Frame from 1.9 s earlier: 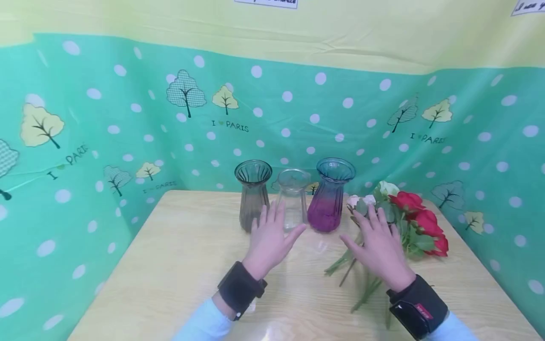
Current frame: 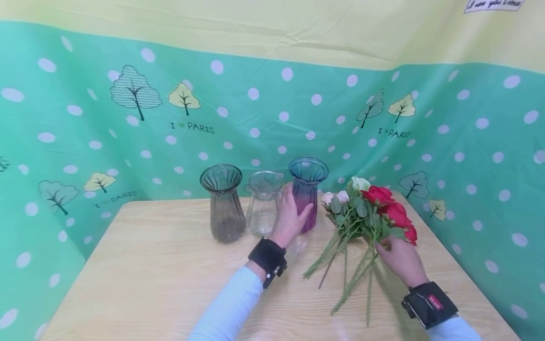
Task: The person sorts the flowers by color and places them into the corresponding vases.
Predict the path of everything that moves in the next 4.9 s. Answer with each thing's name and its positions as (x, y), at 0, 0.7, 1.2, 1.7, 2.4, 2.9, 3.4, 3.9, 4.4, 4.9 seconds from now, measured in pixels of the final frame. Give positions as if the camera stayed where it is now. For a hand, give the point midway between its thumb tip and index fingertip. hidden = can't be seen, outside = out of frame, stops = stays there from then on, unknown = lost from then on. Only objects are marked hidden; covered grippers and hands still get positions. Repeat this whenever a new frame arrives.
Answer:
red rose: (395, 214) (396, 213) (397, 214) (425, 226) (451, 197) (484, 184) (484, 170) (462, 153) (448, 141) (423, 132)
right hand: (379, 248) (383, 254) (384, 248) (396, 237) (409, 202) (431, 172) (424, 159) (402, 150) (387, 146) (371, 142)

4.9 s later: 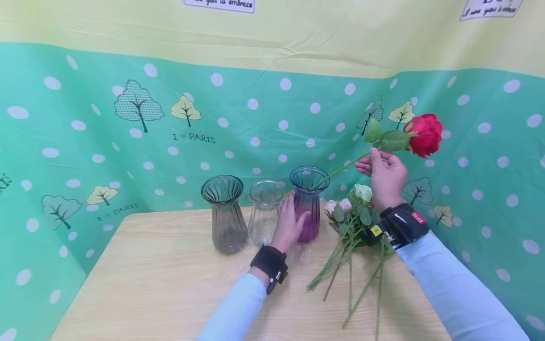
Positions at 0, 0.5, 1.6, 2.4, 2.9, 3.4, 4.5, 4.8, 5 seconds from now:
red rose: (423, 135) (384, 124) (316, 133) (315, 131) (322, 130) stops
right hand: (372, 147) (345, 150) (302, 167) (303, 165) (337, 163) (372, 201) (387, 242) stops

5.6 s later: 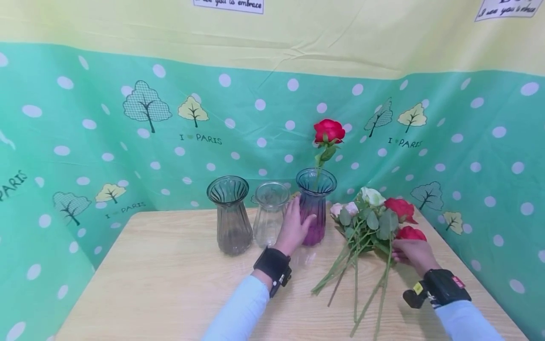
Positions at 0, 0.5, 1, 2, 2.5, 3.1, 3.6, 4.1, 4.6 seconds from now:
red rose: (400, 210) (448, 200) (494, 189) (496, 156) (464, 138) (405, 122) (359, 129) (328, 131) (314, 131)
right hand: (391, 245) (407, 220) (433, 189) (419, 161) (396, 154) (357, 152) (331, 162) (315, 168) (308, 168)

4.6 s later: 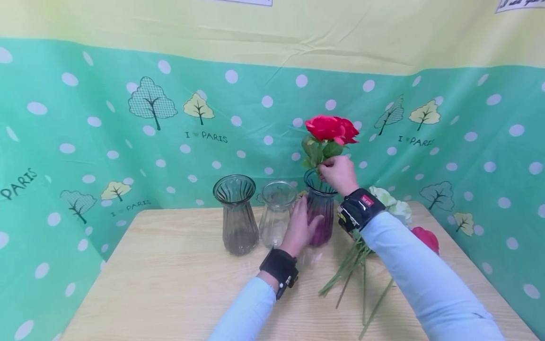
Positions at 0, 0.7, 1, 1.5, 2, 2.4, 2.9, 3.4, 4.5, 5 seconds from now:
red rose: (426, 240) (426, 240) (426, 240) (426, 240) (426, 240) (433, 243) (431, 243) (448, 245) (515, 206) (527, 192)
right hand: (317, 167) (335, 163) (358, 169) (399, 203) (422, 250) (413, 268) (407, 267) (414, 259) (453, 195) (451, 184)

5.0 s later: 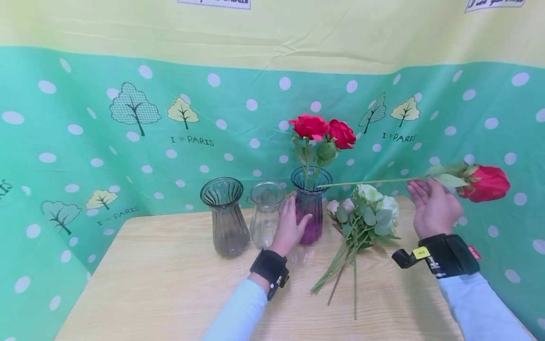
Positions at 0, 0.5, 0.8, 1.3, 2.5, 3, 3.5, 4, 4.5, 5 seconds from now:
red rose: (485, 184) (479, 165) (478, 152) (456, 144) (406, 132) (382, 131) (353, 135) (339, 137) (332, 139) (335, 141)
right hand: (431, 178) (417, 166) (411, 157) (393, 155) (363, 153) (347, 156) (326, 162) (317, 166) (312, 172) (314, 170)

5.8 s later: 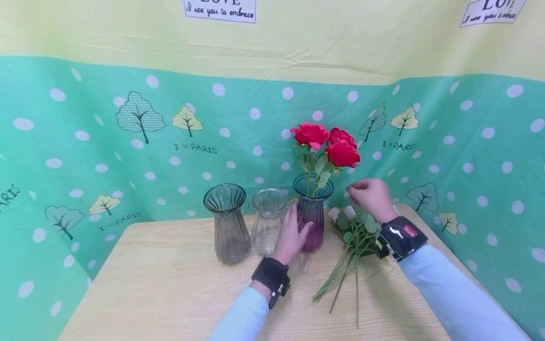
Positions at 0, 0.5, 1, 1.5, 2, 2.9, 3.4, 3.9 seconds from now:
left hand: (300, 212) (300, 212) (293, 218) (275, 225) (261, 224) (260, 220) unknown
right hand: (347, 190) (372, 220) (366, 232) (360, 232) (359, 232) (356, 234) (355, 233) (358, 227)

